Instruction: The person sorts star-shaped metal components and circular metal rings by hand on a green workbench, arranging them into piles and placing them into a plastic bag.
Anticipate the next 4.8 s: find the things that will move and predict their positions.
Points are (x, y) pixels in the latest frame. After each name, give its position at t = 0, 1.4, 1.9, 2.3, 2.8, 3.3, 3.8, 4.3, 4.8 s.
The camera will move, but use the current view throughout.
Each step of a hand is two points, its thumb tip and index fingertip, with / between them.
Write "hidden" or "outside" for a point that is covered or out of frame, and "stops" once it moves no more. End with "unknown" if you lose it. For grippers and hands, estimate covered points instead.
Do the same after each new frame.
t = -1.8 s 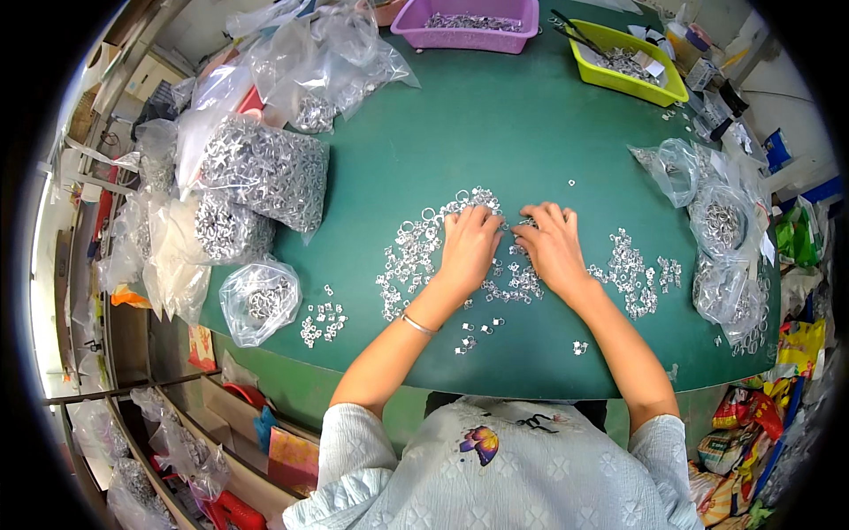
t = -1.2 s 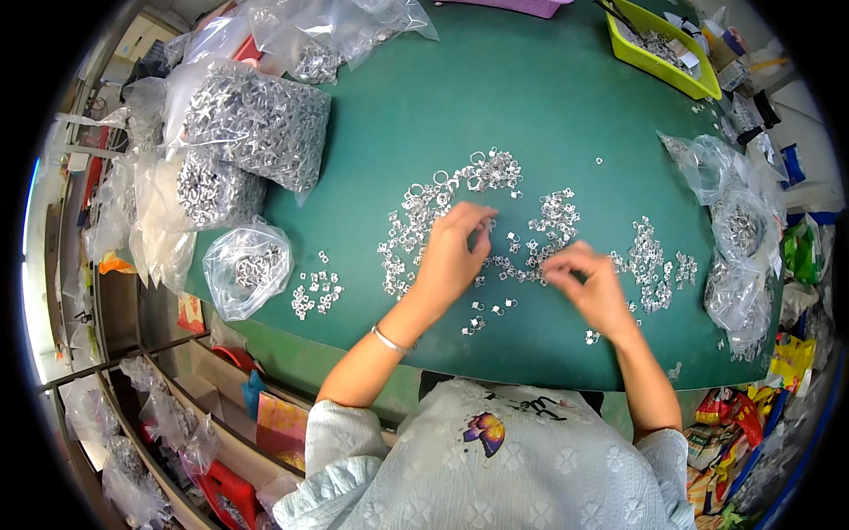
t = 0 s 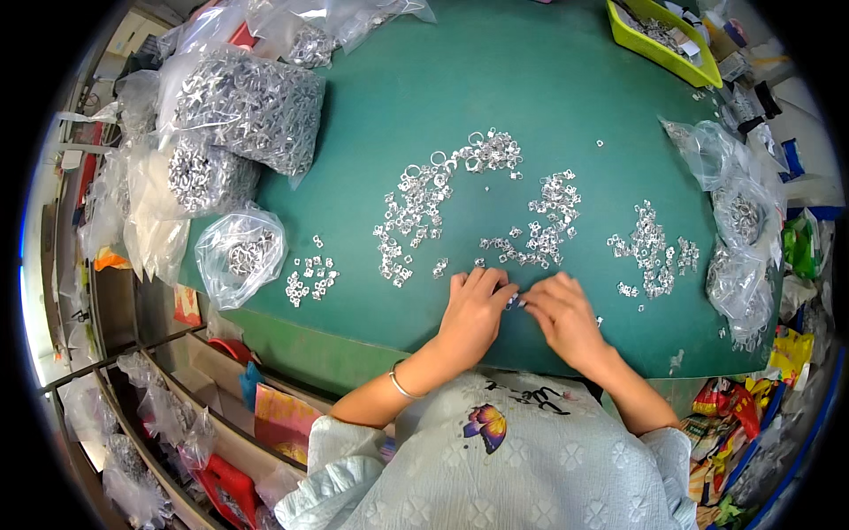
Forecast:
left hand: (500, 302)/(513, 287) (507, 238)/(521, 220) (492, 238)/(503, 222) (533, 215)/(540, 184) (486, 206)/(497, 183) (501, 211)/(508, 188) (551, 304)/(564, 283) (542, 262)/(538, 251) (170, 162)/(170, 163)
right hand: (530, 309)/(526, 301) (717, 308)/(725, 303) (729, 350)/(734, 349) (653, 276)/(661, 253) (574, 224)/(575, 208) (570, 236)/(569, 234) (570, 296)/(569, 292) (593, 302)/(589, 300) (597, 295)/(594, 294)

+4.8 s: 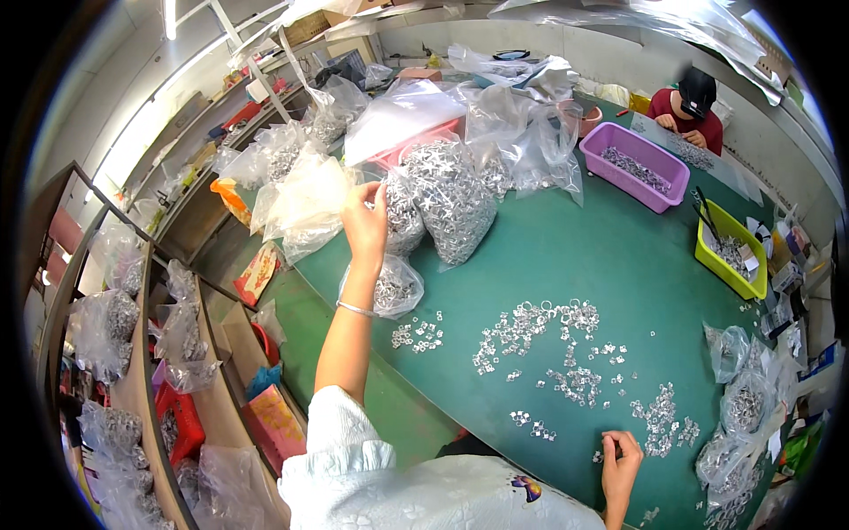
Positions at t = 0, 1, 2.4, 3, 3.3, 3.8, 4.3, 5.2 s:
left hand: (383, 188)/(381, 188) (563, 351)/(567, 345) (567, 316)/(575, 314) (558, 307)/(563, 303) (550, 310)/(558, 301) (557, 309)/(559, 306) (541, 313)/(546, 306) (530, 329)/(539, 316)
right hand: (608, 439)/(607, 439) (581, 364)/(587, 358) (590, 338)/(593, 332) (558, 407)/(559, 401) (586, 309)/(585, 298) (590, 355)/(593, 347) (555, 375)/(559, 372) (588, 318)/(589, 316)

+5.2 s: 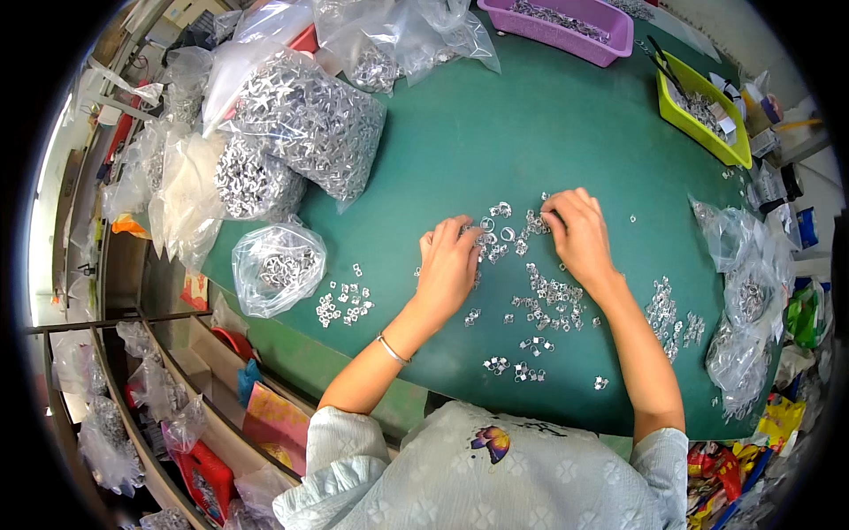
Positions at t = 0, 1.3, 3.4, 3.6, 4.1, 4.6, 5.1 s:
bunch of small clover-shaped metal pieces: (516, 370) (516, 370) (516, 370) (516, 370) (531, 369) (539, 369) (529, 349)
left hand: (476, 247)/(483, 228) (483, 220)/(490, 212) (500, 253)/(507, 234) (515, 322)/(529, 305) (511, 359)/(527, 345) (527, 357)/(545, 343) (529, 343)/(522, 329)
right hand: (548, 215)/(549, 212) (553, 247)/(550, 226) (576, 302)/(568, 288) (571, 340)/(565, 328) (552, 356)/(544, 335) (569, 339)/(559, 321) (541, 334)/(533, 324)

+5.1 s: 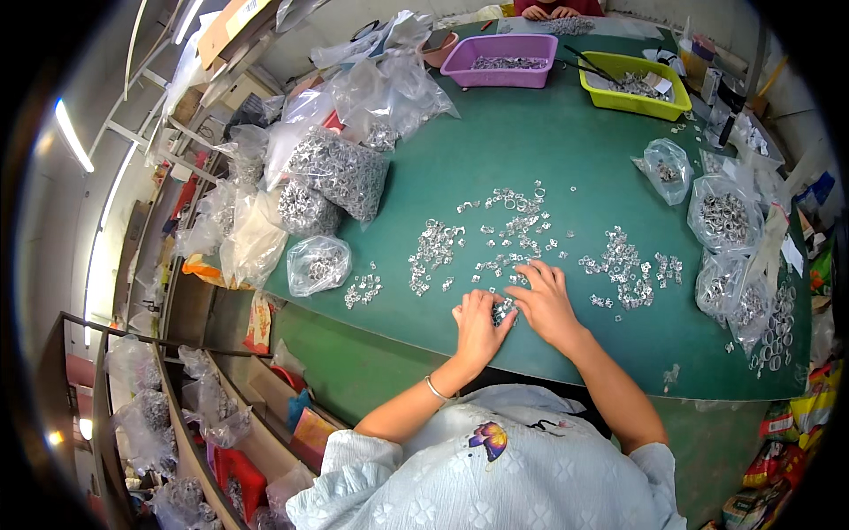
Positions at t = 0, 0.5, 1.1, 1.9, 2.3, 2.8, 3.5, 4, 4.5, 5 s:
bunch of small clover-shaped metal pieces: (503, 310) (494, 313) (510, 318) (490, 329) stops
left hand: (512, 314)/(500, 300) (499, 309)/(497, 295) (498, 321)/(506, 309) (463, 312)/(460, 294) (491, 300)/(495, 280) (437, 298)/(436, 283) (432, 281)/(426, 263) (424, 297)/(417, 278) (428, 293)/(420, 273) (428, 275)/(422, 259)
right hand: (519, 303)/(510, 294) (510, 301)/(508, 294) (553, 273)/(552, 262) (503, 302)/(490, 280) (497, 261)/(491, 246) (484, 296)/(488, 288) (474, 280)/(476, 274) (474, 254)/(468, 248) (481, 235)/(474, 234) (469, 259)/(464, 259)

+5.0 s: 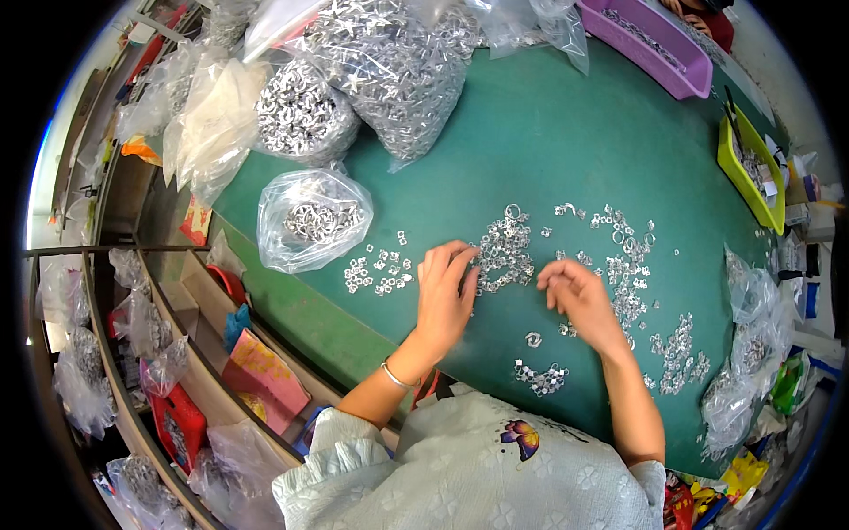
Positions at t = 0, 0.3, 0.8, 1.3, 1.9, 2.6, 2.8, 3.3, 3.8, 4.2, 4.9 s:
left hand: (476, 272)/(477, 250) (487, 270)/(485, 250) (491, 269)/(487, 249) (481, 269)/(487, 257) (474, 264)/(482, 253) (577, 360)/(611, 351) (581, 355)/(615, 344) (573, 366)/(603, 358) (545, 242)/(557, 223) (551, 205)/(555, 198) (585, 311)/(595, 302)
right hand: (544, 282)/(535, 277) (536, 235)/(535, 219) (537, 248)/(538, 240) (551, 295)/(553, 285) (560, 317)/(559, 308) (601, 360)/(587, 355) (686, 419)/(681, 411) (697, 454)/(699, 453) (705, 428)/(707, 413) (655, 379)/(653, 355) (628, 372)/(627, 346)

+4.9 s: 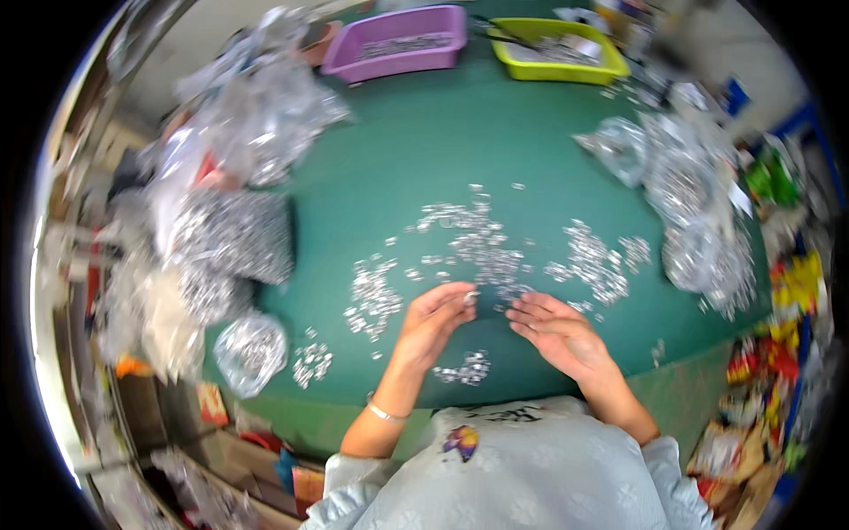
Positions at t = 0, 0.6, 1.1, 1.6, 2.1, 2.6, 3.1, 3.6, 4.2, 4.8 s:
crescent-shaped metal piece: (435, 344) (435, 344) (435, 344) (435, 344) (435, 344) (435, 344) (435, 344) (444, 332) (455, 317) (450, 306)
left hand: (455, 300)/(464, 285) (220, 314)/(211, 305) (352, 310)/(338, 287) (431, 335)/(430, 313) (460, 329)/(459, 306) (445, 312)/(445, 296) (485, 335)/(498, 331) (471, 327)/(483, 318) (455, 317)/(466, 302) (451, 308)/(458, 290)
right hand: (534, 318)/(518, 298) (554, 334)/(547, 329) (618, 317)/(610, 303) (594, 318)/(591, 313) (540, 284)/(540, 272) (538, 299)/(543, 293) (514, 307)/(512, 291) (510, 314)/(503, 284) (482, 259)/(473, 235) (484, 225)/(486, 217)

